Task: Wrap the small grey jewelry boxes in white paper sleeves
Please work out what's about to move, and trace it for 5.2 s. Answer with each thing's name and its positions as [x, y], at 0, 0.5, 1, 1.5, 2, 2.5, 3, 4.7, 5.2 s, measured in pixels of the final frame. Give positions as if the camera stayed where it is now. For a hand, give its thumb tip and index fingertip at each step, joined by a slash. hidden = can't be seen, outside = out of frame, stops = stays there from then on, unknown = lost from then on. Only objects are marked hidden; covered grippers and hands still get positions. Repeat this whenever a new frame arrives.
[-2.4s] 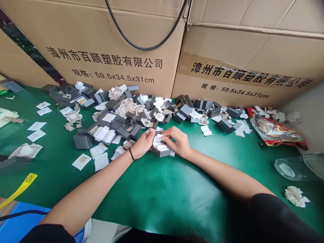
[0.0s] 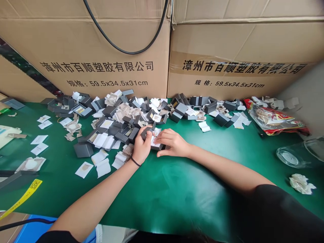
small grey hinged jewelry box: [153, 138] [157, 138] [158, 135] [161, 136] [167, 132] [163, 139] [162, 132] [174, 132] [176, 130]
left hand: [150, 131]/[151, 128] [159, 140]/[159, 130] [155, 139]/[155, 127] [160, 139]/[158, 131] [158, 143]/[164, 137] [163, 149]/[160, 141] [159, 144]/[162, 130] unknown
right hand: [159, 157]/[155, 144] [159, 137]/[157, 130] [161, 136]/[159, 128] [164, 133]/[164, 121] [163, 140]/[164, 136] [160, 144]/[163, 140] [160, 142]/[159, 134] [169, 139]/[165, 137] [172, 140]/[167, 133]

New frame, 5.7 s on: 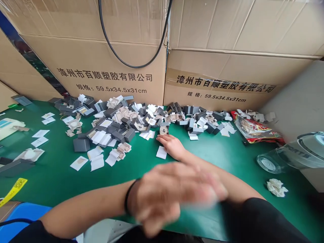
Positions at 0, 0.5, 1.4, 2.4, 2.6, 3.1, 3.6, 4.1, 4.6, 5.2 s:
small grey hinged jewelry box: [164, 134] [154, 135] [149, 136] [152, 138] [152, 137] [156, 138] [157, 138] [157, 138] [157, 138] [155, 139]
white paper insert card: [161, 153] [161, 153] [162, 144] [160, 135] [160, 135] [156, 142] [159, 144] [158, 144] [158, 142] [155, 142]
left hand: [162, 175]/[168, 153] [150, 132]/[150, 122] [145, 128]/[155, 133] [148, 132]/[154, 135] [147, 130]/[152, 132] [153, 132]/[157, 129] [158, 138]/[160, 131] [158, 147]/[160, 131] [157, 148]/[160, 129] [157, 143]/[157, 133]
right hand: [162, 143]/[157, 139] [156, 151]/[154, 151] [159, 140]/[160, 142] [162, 134]/[160, 131] [163, 134]/[161, 135] [159, 141]/[156, 141] stops

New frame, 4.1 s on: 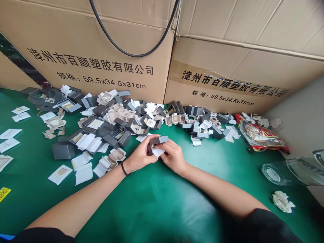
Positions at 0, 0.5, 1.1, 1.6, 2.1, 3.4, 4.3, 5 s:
small grey hinged jewelry box: [157, 145] [158, 145] [155, 146] [155, 147] [154, 144] [147, 141] [117, 123] [114, 122]
white paper insert card: [158, 152] [159, 151] [154, 150] [153, 150] [153, 144] [147, 139] [115, 121] [113, 120]
left hand: [159, 157]/[161, 137] [157, 159]/[161, 135] [157, 151]/[157, 138] [155, 151]/[157, 140] [154, 149]/[156, 138] [153, 142]/[154, 134] [123, 126]/[125, 120] [120, 125]/[123, 119]
right hand: [161, 149]/[155, 149] [160, 150]/[156, 149] [159, 150]/[157, 148] [159, 151]/[159, 151] [155, 159]/[152, 153] [162, 148]/[156, 143] [120, 172]/[116, 158] [146, 141]/[141, 138]

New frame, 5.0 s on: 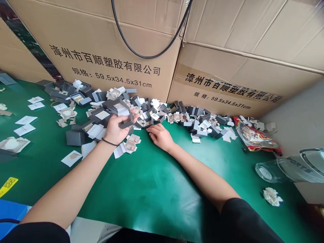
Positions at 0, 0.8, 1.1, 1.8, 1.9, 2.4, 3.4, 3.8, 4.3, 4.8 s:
small grey hinged jewelry box: [123, 113] [150, 134] [155, 140] [150, 135] [150, 135] [152, 134] [152, 135] [157, 136] stops
white paper insert card: [123, 112] [150, 132] [155, 138] [151, 133] [151, 134] [151, 133] [151, 133] [157, 138] stops
folded white paper insert: hidden hidden hidden [169, 116] [173, 114] [160, 128] [162, 128] [160, 131] [159, 132] [158, 134]
left hand: [129, 117]/[131, 111] [154, 138]/[158, 132] [159, 144]/[161, 137] [154, 139]/[157, 133] [154, 139]/[156, 133] [155, 138]/[157, 130] [156, 138]/[158, 131] [157, 134]/[158, 133] stops
right hand: [150, 134]/[145, 132] [159, 125]/[156, 116] [158, 125]/[157, 119] [171, 116]/[169, 113] [174, 115]/[171, 113] [164, 130]/[160, 130] [165, 131]/[166, 128] [164, 133]/[161, 132] stops

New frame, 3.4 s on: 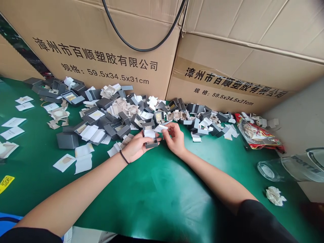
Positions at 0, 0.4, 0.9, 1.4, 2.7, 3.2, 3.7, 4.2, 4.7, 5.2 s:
small grey hinged jewelry box: [150, 136] [156, 136] [157, 136] [158, 137] [129, 138] [131, 155] [145, 145] [150, 143] [150, 144] [151, 146]
white paper insert card: [149, 134] [155, 139] [156, 140] [156, 140] [128, 141] [130, 157] [145, 146] [151, 143] [152, 144] [153, 146]
folded white paper insert: [160, 128] [158, 132] [158, 133] [157, 134] [146, 135] [148, 135] [156, 130] [159, 130] [157, 130] [157, 128]
left hand: [155, 139]/[156, 131] [155, 135]/[157, 133] [154, 134]/[157, 134] [155, 134]/[158, 134] [136, 135]/[127, 138] [141, 145]/[133, 148] [151, 138]/[149, 138] [153, 134]/[155, 133] [153, 135]/[156, 127] [156, 138]/[156, 127]
right hand: [164, 131]/[165, 128] [163, 133]/[160, 132] [162, 133]/[158, 132] [162, 133]/[158, 131] [157, 138]/[151, 136] [154, 141]/[149, 141] [152, 145]/[152, 142] [157, 140]/[156, 142] [159, 133]/[161, 135] [158, 134]/[158, 134]

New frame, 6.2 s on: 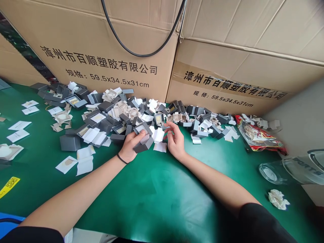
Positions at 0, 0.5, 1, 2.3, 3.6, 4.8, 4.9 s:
folded white paper insert: [158, 134] [157, 135] [157, 136] [155, 134] [158, 138] [148, 142] [148, 143]
right hand: [166, 133]/[164, 124] [156, 141]/[155, 128] [156, 142]/[154, 129] [155, 140]/[155, 130] [154, 143]/[152, 131] [149, 150]/[148, 137] [149, 150]/[148, 138]

